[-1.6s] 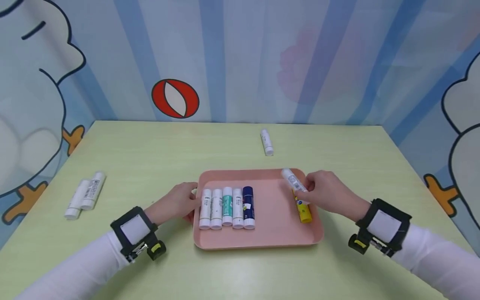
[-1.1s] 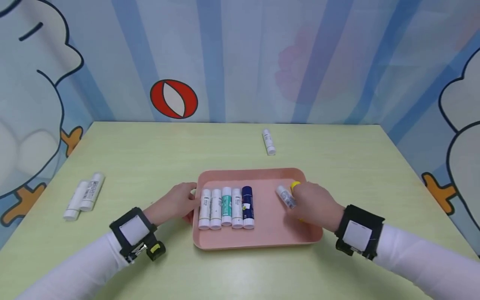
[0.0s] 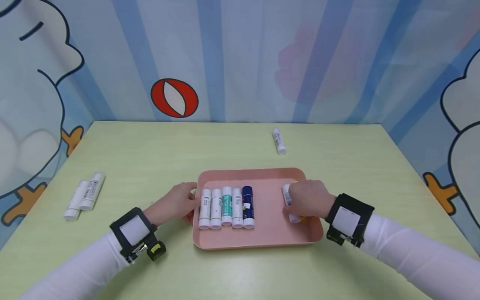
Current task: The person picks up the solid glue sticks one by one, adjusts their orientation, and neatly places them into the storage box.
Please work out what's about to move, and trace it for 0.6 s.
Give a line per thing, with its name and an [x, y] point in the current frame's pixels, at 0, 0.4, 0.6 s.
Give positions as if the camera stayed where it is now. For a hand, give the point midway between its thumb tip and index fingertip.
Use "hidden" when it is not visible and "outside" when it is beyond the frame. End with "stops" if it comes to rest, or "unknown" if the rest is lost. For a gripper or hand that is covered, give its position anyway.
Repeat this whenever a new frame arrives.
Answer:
right hand: [287, 204] [289, 194] [295, 182]

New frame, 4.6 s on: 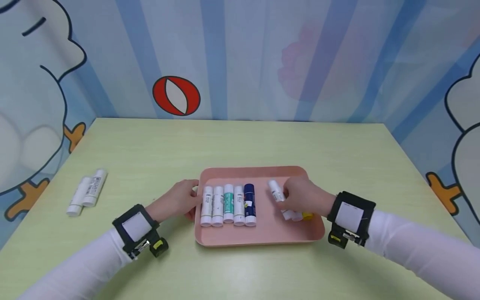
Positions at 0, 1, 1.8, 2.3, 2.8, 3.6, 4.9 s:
white glue stick: [95, 187] [95, 187] [95, 187] [95, 187] [95, 187] [97, 181] [119, 182]

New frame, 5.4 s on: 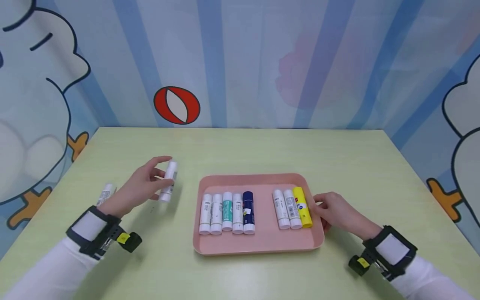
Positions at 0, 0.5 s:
white glue stick: [169, 181] [227, 193]
left hand: [178, 168] [230, 179]

